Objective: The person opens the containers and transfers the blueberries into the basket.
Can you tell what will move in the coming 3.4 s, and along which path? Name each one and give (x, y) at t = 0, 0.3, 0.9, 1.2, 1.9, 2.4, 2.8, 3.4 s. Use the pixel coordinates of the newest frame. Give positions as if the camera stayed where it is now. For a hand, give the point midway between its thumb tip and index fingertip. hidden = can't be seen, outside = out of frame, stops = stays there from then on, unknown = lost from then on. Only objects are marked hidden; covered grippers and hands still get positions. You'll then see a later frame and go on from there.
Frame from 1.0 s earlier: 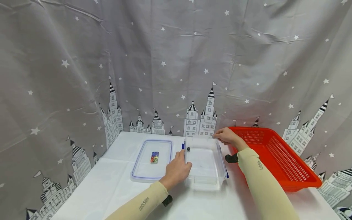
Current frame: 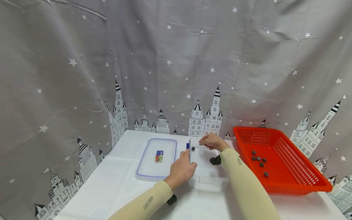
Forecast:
dark blueberry: (193, 149) (193, 149) (193, 149) (193, 149) (192, 151) (195, 146) (201, 140) (216, 134)
right hand: (193, 143) (191, 145) (188, 148) (187, 150) (187, 151) (189, 148) (195, 141) (210, 136)

